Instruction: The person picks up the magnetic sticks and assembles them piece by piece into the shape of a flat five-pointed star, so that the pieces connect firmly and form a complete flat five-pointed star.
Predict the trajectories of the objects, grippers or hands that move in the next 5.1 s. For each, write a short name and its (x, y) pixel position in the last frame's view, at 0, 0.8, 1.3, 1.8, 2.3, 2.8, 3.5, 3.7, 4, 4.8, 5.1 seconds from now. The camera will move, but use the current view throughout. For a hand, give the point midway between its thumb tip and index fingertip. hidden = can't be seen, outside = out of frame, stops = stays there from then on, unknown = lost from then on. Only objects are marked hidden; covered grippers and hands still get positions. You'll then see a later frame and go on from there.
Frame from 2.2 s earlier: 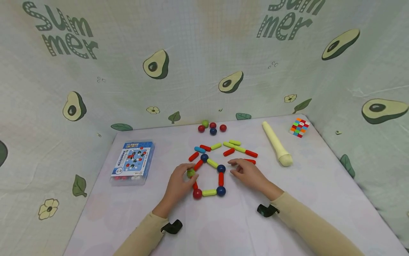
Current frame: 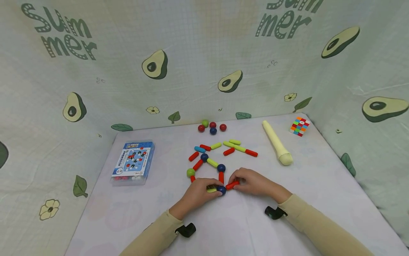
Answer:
red magnetic stick: (251, 153) (251, 153) (250, 153) (250, 154) (248, 164) (236, 168) (231, 172) stops
right hand: (233, 188) (239, 169) (249, 154) (250, 154) (250, 166) (236, 171) (232, 175) (232, 173) (235, 159) (230, 128) (225, 126)

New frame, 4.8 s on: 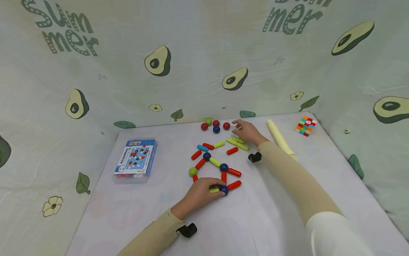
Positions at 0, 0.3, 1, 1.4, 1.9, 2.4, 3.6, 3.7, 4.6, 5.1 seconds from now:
red magnetic stick: (235, 185) (235, 185) (235, 185) (235, 185) (235, 185) (235, 185) (235, 185) (235, 185) (236, 189) (227, 201)
red magnetic stick: (235, 172) (235, 172) (235, 172) (235, 172) (235, 172) (235, 172) (235, 172) (235, 172) (237, 178) (233, 190)
red magnetic ball: (226, 126) (226, 126) (231, 128) (237, 130) (244, 138) (246, 149) (245, 176) (245, 178) (248, 185) (239, 202)
left hand: (227, 193) (227, 193) (227, 192) (227, 193) (227, 193) (227, 193) (227, 193) (227, 193) (229, 197) (218, 204)
right hand: (234, 127) (229, 125) (231, 129) (238, 131) (246, 139) (248, 151) (246, 181) (245, 182) (235, 172) (229, 179)

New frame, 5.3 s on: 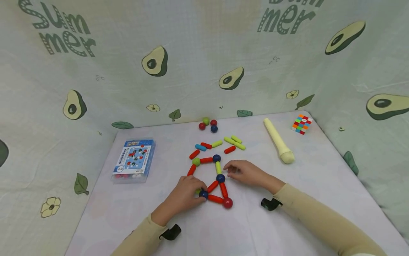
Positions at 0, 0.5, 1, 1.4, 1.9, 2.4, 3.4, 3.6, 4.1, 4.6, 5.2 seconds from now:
red magnetic stick: (216, 199) (207, 198) stops
red magnetic ball: (228, 203) (218, 204) stops
red magnetic stick: (230, 149) (230, 149) (230, 150) (230, 157) (229, 171) (227, 175) stops
lime green magnetic stick: (240, 146) (240, 146) (240, 146) (240, 146) (240, 146) (240, 146) (240, 146) (240, 145) (237, 146) (240, 152) (240, 159)
left hand: (208, 199) (211, 183) (219, 181) stops
right hand: (228, 175) (234, 163) (232, 153) (233, 160) (231, 174) (230, 177) (239, 149) (238, 146) (239, 146) (243, 154) (241, 161)

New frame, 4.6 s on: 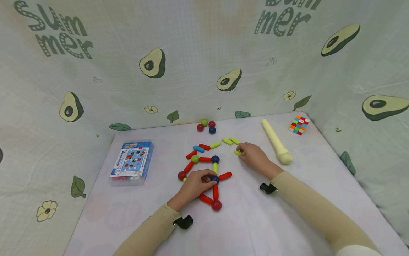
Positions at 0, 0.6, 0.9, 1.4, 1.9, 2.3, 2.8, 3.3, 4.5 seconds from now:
lime green magnetic stick: (238, 153) (238, 160) (236, 160) (226, 162) stops
right hand: (241, 155) (239, 162) (238, 163) (229, 164) (227, 167) (227, 167) (227, 163) (228, 144) (213, 133)

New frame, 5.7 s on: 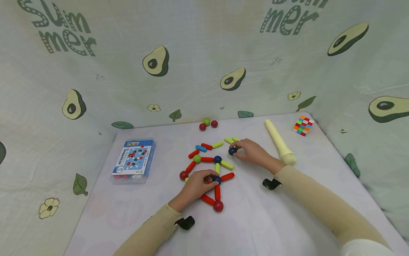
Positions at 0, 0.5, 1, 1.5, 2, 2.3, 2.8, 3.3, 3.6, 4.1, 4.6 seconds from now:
pentagon frame of magnetic sticks and balls: (203, 174) (203, 174) (203, 174) (203, 174) (203, 174) (205, 174) (207, 173) (212, 171) stops
red magnetic stick: (208, 200) (208, 200) (208, 200) (208, 200) (208, 200) (209, 202) (206, 203) (198, 194) (194, 188) (186, 179) (186, 179)
red magnetic stick: (217, 193) (217, 193) (217, 193) (217, 193) (217, 193) (217, 194) (215, 197) hidden hidden hidden (189, 188)
red magnetic ball: (219, 206) (219, 206) (219, 206) (219, 206) (219, 206) (217, 208) (213, 211) (200, 202) (193, 198) (181, 190) (181, 190)
red magnetic stick: (228, 176) (228, 176) (228, 176) (228, 176) (228, 176) (228, 178) (230, 182) (219, 196) (211, 195) (213, 198) (213, 198)
lime green magnetic stick: (227, 165) (227, 165) (227, 165) (227, 165) (227, 165) (229, 167) (232, 172) (230, 192) (224, 193) stops
dark blue magnetic ball: (232, 151) (239, 167) (237, 169) (237, 170) (237, 169) (238, 174) (241, 180) (229, 205) (219, 206) stops
left hand: (220, 182) (220, 182) (220, 182) (220, 182) (220, 182) (220, 184) (221, 187) (212, 190) (208, 189) (223, 181) (230, 183)
right hand: (234, 153) (241, 169) (238, 172) (235, 173) (236, 173) (234, 167) (225, 165) (233, 183) (229, 185) (231, 176) (240, 147)

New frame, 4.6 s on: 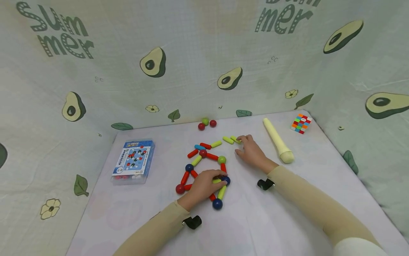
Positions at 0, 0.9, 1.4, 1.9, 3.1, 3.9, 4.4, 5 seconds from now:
lime green magnetic stick: (236, 139) (243, 147) (238, 160) (231, 163) stops
lime green magnetic stick: (228, 140) (228, 140) hidden hidden (228, 139) (242, 152) (248, 166) (243, 174)
right hand: (238, 146) (244, 147) (239, 162) (233, 166) (229, 141) (246, 153) (251, 169) (248, 176)

